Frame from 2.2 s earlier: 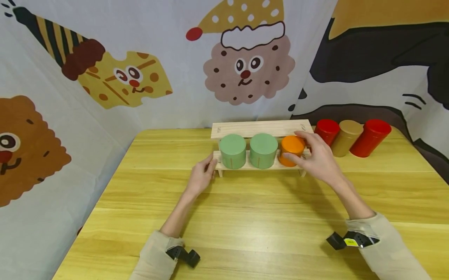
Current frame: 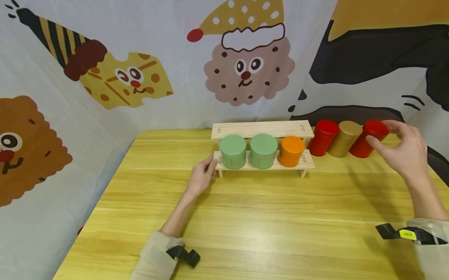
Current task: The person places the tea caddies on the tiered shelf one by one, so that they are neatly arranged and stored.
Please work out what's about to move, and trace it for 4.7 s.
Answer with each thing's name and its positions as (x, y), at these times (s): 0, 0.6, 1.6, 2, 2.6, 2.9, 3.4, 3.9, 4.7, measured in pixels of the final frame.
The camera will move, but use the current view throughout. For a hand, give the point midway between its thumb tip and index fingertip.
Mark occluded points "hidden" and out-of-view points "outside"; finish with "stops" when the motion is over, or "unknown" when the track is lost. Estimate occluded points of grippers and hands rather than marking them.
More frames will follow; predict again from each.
tall red tea caddy: (369, 138) (369, 138) (369, 139) (369, 139) (376, 136) (385, 131) (389, 125) (370, 121) (323, 118)
right hand: (384, 130) (388, 129) (382, 128) (383, 130) (393, 127) (401, 122) (405, 112) (382, 108) (330, 106)

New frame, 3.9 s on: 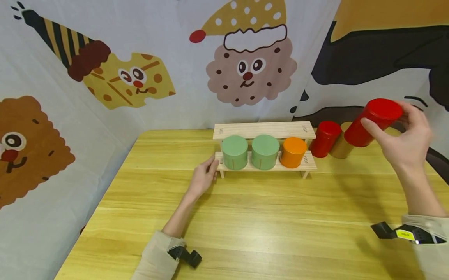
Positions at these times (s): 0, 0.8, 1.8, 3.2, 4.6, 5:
tall red tea caddy: (373, 122) (326, 118) (285, 111) (240, 114) (235, 115) (235, 115)
right hand: (385, 109) (332, 107) (289, 101) (240, 103) (248, 110) (263, 111)

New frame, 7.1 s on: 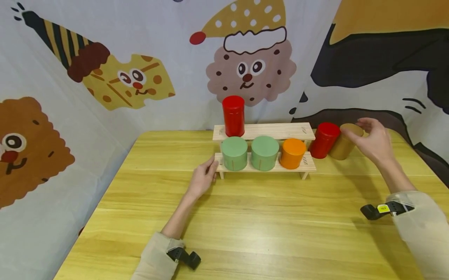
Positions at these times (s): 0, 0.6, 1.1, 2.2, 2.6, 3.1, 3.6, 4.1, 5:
tall gold tea caddy: (347, 142) (345, 141) (346, 141) (365, 130) (368, 122) (347, 117) (320, 114) (296, 113) (271, 115)
right hand: (357, 124) (354, 132) (352, 136) (375, 123) (376, 116) (356, 110) (326, 106) (301, 106) (273, 108)

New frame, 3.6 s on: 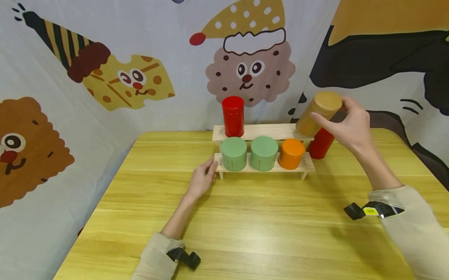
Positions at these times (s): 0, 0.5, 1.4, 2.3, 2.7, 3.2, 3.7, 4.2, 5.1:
tall gold tea caddy: (319, 114) (296, 113) (270, 115) (264, 117) stops
right hand: (325, 106) (300, 106) (272, 109) (265, 109) (271, 111) (289, 116) (312, 117) (332, 123) (331, 134)

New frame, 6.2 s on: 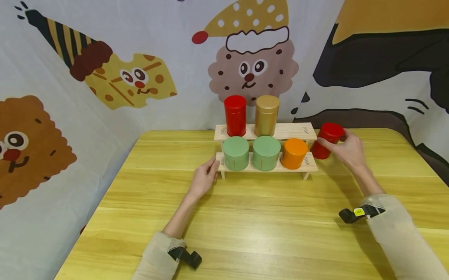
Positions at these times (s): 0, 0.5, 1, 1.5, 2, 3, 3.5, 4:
tall red tea caddy: (328, 141) (333, 138) (339, 131) (341, 122) (332, 115) (301, 116) (298, 116) (296, 117)
right hand: (330, 135) (338, 131) (345, 124) (348, 115) (337, 107) (304, 109) (298, 109) (298, 109)

